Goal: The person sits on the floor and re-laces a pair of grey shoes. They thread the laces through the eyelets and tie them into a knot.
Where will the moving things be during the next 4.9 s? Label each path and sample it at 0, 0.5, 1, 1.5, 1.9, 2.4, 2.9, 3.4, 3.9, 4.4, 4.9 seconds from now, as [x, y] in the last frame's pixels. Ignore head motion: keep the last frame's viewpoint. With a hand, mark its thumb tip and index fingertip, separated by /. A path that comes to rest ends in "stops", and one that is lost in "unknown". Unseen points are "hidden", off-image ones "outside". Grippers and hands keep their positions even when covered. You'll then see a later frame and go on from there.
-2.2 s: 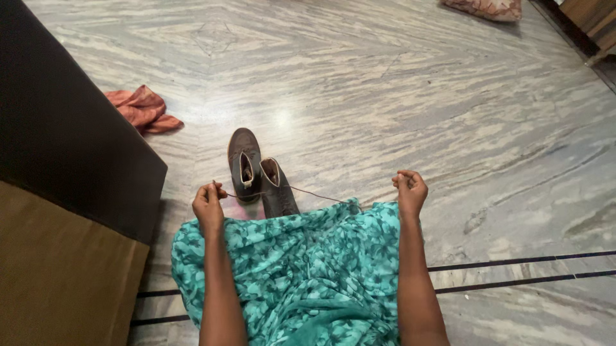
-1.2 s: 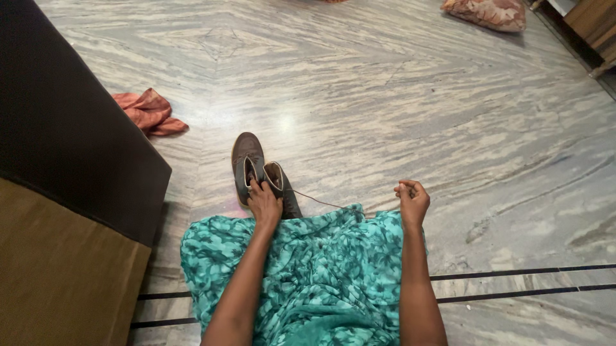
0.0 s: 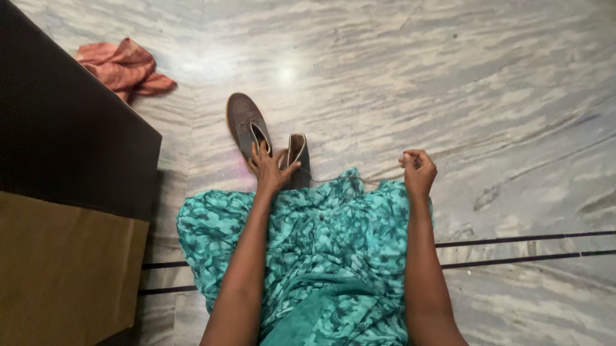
grey-brown ankle shoe: [299, 163] [299, 163] [300, 146] [299, 144] [299, 148] [300, 156] [298, 162] stops
brown shoelace: [325, 182] [317, 182] [365, 181] [365, 181] [365, 181] [302, 181] [309, 177] [313, 174] stops
left hand: [296, 165]/[286, 153] [283, 162]/[284, 158] [283, 172]/[290, 161] [285, 170]/[291, 161] [288, 171]/[291, 160] [286, 170]/[281, 152] [266, 178]/[264, 181] [176, 153]/[186, 158] [279, 157]/[266, 147] [292, 164]/[290, 157] [286, 169]/[286, 154]
right hand: [407, 155]/[406, 153] [360, 165]/[360, 162] [304, 176]/[308, 170] [313, 170]/[305, 164] [316, 169]/[308, 165] [315, 170]/[312, 152] [355, 159]/[355, 157] [479, 153]/[479, 147] [355, 147]/[355, 146] [309, 173]/[311, 171] [302, 177]/[303, 174]

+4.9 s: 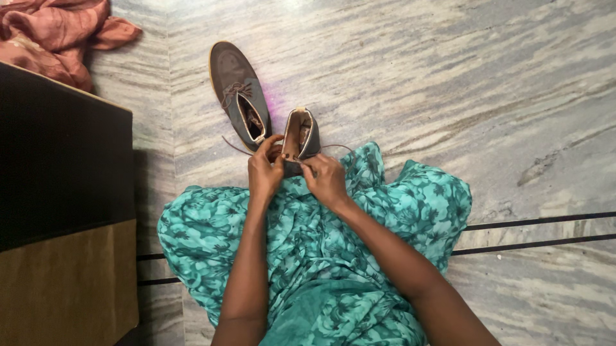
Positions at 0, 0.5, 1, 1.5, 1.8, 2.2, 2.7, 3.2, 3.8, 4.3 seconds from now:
brown shoelace: [322, 148] [322, 150] [326, 147] [326, 147] [326, 146] [278, 156] [223, 166] [229, 166] [234, 168] [236, 168]
left hand: [282, 155]/[281, 137] [281, 157]/[283, 139] [283, 155]/[280, 135] [283, 157]/[282, 138] [285, 158]/[283, 140] [255, 147]/[242, 134] [71, 202]/[57, 203] [293, 161]/[293, 152] [296, 160]/[288, 161] [300, 170]/[295, 180]
right hand: [303, 167]/[304, 163] [315, 160]/[318, 160] [295, 164]/[296, 161] [294, 163]/[294, 160] [296, 164]/[294, 158] [311, 161]/[300, 146] [317, 148]/[320, 145] [319, 153]/[320, 148] [316, 151]/[317, 146] [317, 149]/[318, 142]

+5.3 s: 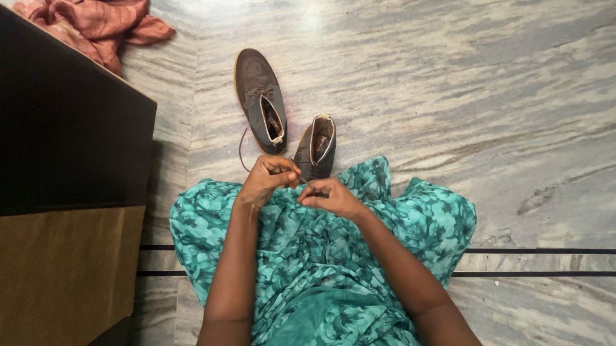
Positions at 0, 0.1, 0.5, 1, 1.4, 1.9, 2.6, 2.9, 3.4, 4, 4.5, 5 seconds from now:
brown shoelace: [302, 181] [304, 179] [295, 163] [311, 165] [320, 164] [322, 166] [338, 156] [345, 156] [315, 167] [245, 164] [245, 164] [313, 164]
left hand: [294, 176]/[296, 172] [294, 175]/[295, 171] [289, 155]/[280, 150] [311, 167]/[308, 164] [318, 167]/[316, 161] [322, 169]/[320, 164] [298, 150]/[297, 139] [297, 155]/[298, 147] [303, 157]/[303, 160] [304, 164]/[313, 152] [304, 160]/[307, 153] [292, 160]/[294, 156]
right hand: [304, 202]/[299, 199] [307, 198]/[302, 195] [323, 174]/[320, 168] [330, 167]/[323, 153] [330, 162]/[331, 155] [331, 161]/[336, 150] [386, 141]/[385, 140] [424, 139]/[434, 135] [326, 169]/[328, 165] [329, 167]/[321, 150] [333, 164]/[324, 161] [333, 158]/[334, 144]

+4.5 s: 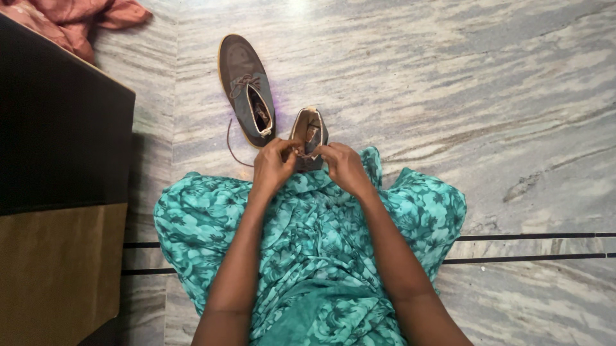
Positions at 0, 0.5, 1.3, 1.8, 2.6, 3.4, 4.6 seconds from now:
brown shoelace: [235, 158] [307, 155] [325, 158] [330, 164] [322, 181] [327, 222] [322, 224]
left hand: [297, 151]/[299, 144] [284, 152]/[286, 147] [264, 173]/[259, 176] [285, 195]/[293, 198] [344, 239]/[340, 235] [308, 224]/[297, 198] [302, 182]/[306, 181]
right hand: [327, 155]/[318, 152] [327, 149]/[327, 135] [359, 174]/[358, 175] [363, 183]/[357, 182] [312, 206]/[300, 192] [316, 201]/[307, 196] [305, 218]/[298, 213]

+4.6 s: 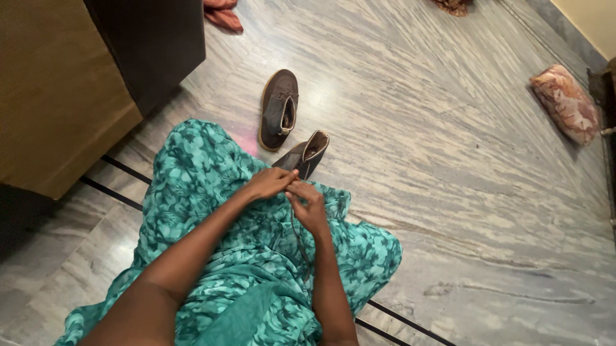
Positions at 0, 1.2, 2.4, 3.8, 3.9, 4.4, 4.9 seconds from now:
brown shoelace: [295, 207] [294, 171] [298, 169] [293, 174] [303, 177] [292, 180] [297, 173]
left hand: [297, 174]/[293, 184] [284, 176]/[282, 191] [286, 175]/[283, 188] [267, 163]/[270, 171] [267, 164]/[269, 172] [284, 176]/[283, 166] [286, 185]/[287, 178]
right hand: [288, 193]/[287, 186] [298, 175]/[300, 171] [297, 170]/[301, 171] [319, 188]/[316, 192] [347, 195]/[344, 202] [295, 185]/[302, 180] [294, 180]/[296, 180]

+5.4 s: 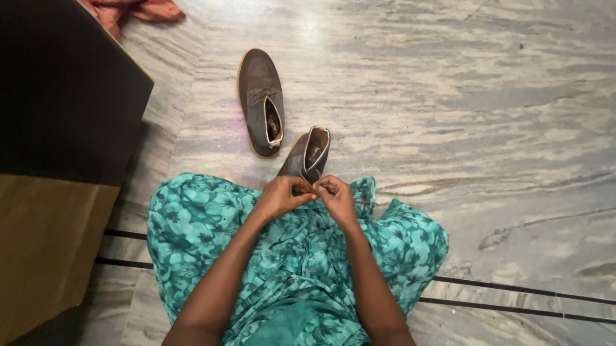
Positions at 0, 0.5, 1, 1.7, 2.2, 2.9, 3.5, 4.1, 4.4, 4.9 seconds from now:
left hand: [313, 199]/[308, 191] [283, 186]/[277, 185] [305, 173]/[301, 172] [308, 181]/[300, 180] [306, 180]/[301, 182] [292, 170]/[289, 171] [294, 183]/[293, 179] [307, 193]/[306, 187] [309, 187]/[311, 181] [304, 177]/[306, 174]
right hand: [317, 186]/[316, 188] [335, 184]/[339, 184] [310, 181]/[314, 179] [311, 181]/[314, 177] [313, 181]/[314, 179] [327, 181]/[330, 180] [324, 201]/[324, 198] [312, 188]/[309, 178] [311, 186]/[311, 179] [320, 182]/[319, 178]

